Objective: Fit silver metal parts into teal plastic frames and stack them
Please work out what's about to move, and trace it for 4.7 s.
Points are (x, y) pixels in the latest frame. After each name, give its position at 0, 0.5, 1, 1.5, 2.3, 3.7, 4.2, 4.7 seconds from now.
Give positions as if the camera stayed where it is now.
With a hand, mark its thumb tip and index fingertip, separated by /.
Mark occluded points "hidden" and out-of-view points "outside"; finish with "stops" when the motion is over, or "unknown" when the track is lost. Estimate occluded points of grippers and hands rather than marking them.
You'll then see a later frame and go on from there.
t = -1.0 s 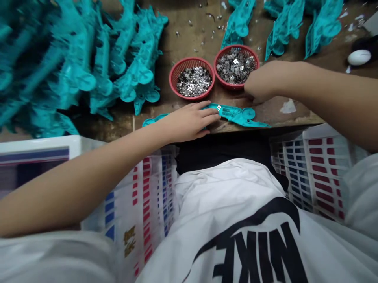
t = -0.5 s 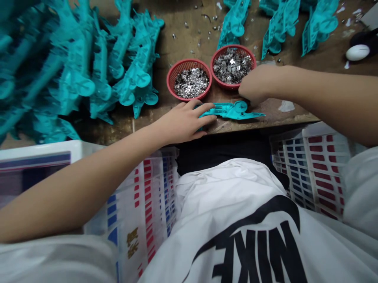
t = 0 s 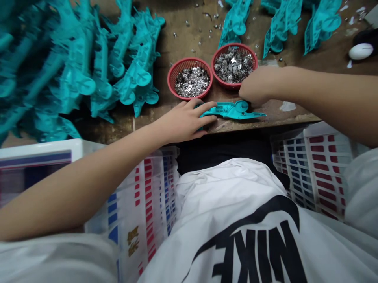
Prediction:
small screwdriver with clear handle: hidden (265, 104) (228, 90) (224, 86) (224, 87) (226, 87) (223, 89) (221, 84)
right hand: (248, 102)/(256, 99) (244, 105)/(252, 99) (224, 73)/(212, 68) (220, 71)/(210, 65) (222, 88)/(219, 89) (224, 94)/(218, 95) (222, 96)/(217, 98) (217, 87)/(214, 88)

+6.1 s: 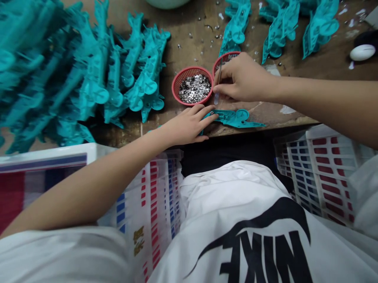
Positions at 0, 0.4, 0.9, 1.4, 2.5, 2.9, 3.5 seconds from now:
teal plastic frame: (207, 117) (209, 117) (209, 117) (209, 116) (206, 119) (205, 120) (199, 128)
small screwdriver with clear handle: (218, 85) (217, 96) (215, 96) (218, 95) (245, 98) (251, 107) hidden
left hand: (206, 135)/(216, 115) (206, 135)/(216, 115) (205, 135)/(216, 115) (206, 135)/(216, 113) (209, 131)/(212, 117) (208, 128)/(211, 117) (200, 120)/(208, 120)
right hand: (212, 91)/(213, 96) (212, 100)/(210, 106) (213, 101)/(209, 105) (217, 100)/(216, 102) (241, 101)/(248, 96) (240, 104)/(243, 106) (233, 119)/(234, 115)

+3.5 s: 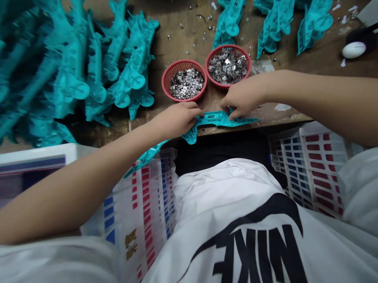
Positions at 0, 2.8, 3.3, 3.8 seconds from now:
teal plastic frame: (193, 126) (212, 117) (226, 51) outside
left hand: (194, 118)/(202, 117) (183, 118)/(195, 109) (209, 128)/(215, 131) (216, 141)/(209, 141)
right hand: (227, 117)/(229, 113) (233, 132)/(190, 109) unknown

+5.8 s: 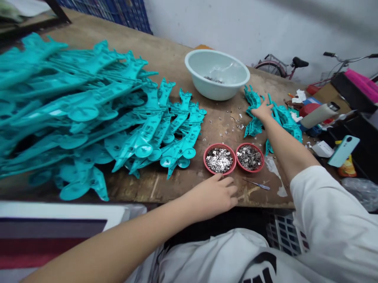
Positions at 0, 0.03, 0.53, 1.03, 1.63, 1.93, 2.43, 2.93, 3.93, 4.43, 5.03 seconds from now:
teal plastic frame: (188, 138) (188, 138) (186, 134) (205, 162) (226, 194) (221, 182) stops
left hand: (230, 202)/(229, 202) (230, 202)/(229, 201) (229, 195)/(228, 195) (244, 191)/(248, 187) (214, 195)/(216, 187) (210, 188)/(206, 179) (216, 174)/(216, 163) (218, 169)/(214, 163) (217, 179)/(222, 157) (215, 176)/(222, 160) (216, 177)/(219, 163)
right hand: (252, 111)/(267, 97) (250, 110)/(264, 96) (188, 126)/(188, 124) unknown

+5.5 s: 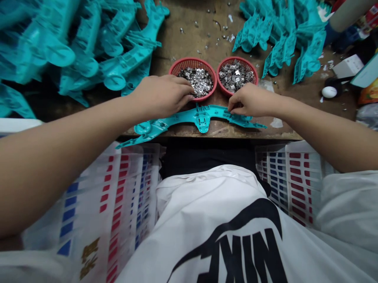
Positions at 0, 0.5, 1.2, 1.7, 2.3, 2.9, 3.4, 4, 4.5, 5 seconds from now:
small screwdriver with clear handle: (254, 106) (254, 106) (254, 106) (254, 106) (254, 106) (254, 106) (254, 106) (254, 106) (243, 105) (248, 82)
small silver metal clip: hidden hidden (197, 87) (215, 114) (220, 107) hidden hidden hidden hidden hidden
left hand: (198, 98)/(196, 97) (192, 92)/(196, 94) (200, 91)/(199, 90) (222, 121)/(209, 108) (211, 127)/(214, 117) (199, 135)/(206, 135) (199, 134)/(206, 135) (198, 136)/(207, 132) stops
right hand: (229, 112)/(224, 114) (230, 112)/(226, 116) (226, 115)/(223, 116) (213, 116)/(205, 113) (217, 108)/(215, 111) (222, 113)/(219, 116) (221, 115)/(217, 118) (242, 103)/(242, 101) (240, 111)/(248, 107) (242, 88)/(232, 86)

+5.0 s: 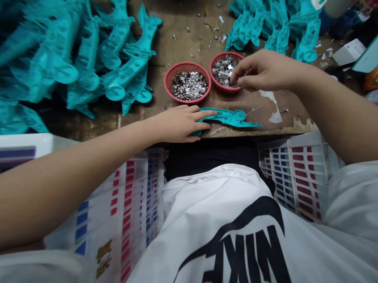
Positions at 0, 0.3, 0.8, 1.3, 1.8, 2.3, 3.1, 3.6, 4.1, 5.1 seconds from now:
small screwdriver with clear handle: (242, 79) (224, 67) (236, 41) (241, 80) (234, 90) (231, 91) (228, 95) (228, 95) (228, 96) (225, 92)
left hand: (197, 136)/(207, 130) (197, 136)/(207, 131) (198, 136)/(208, 130) (197, 136)/(209, 131) (197, 135)/(207, 132) (196, 136)/(207, 132) (197, 136)/(206, 135) (196, 140)/(205, 135) (198, 138)/(206, 136) (203, 138)/(206, 138)
right hand: (237, 86)/(227, 85) (232, 81)/(227, 59) (225, 56)/(232, 65) (221, 92)/(225, 94) (220, 90)/(229, 99) (213, 96)/(231, 99) (212, 103)/(226, 103) (211, 101)/(228, 104) (208, 103)/(230, 102) (193, 95)/(228, 96)

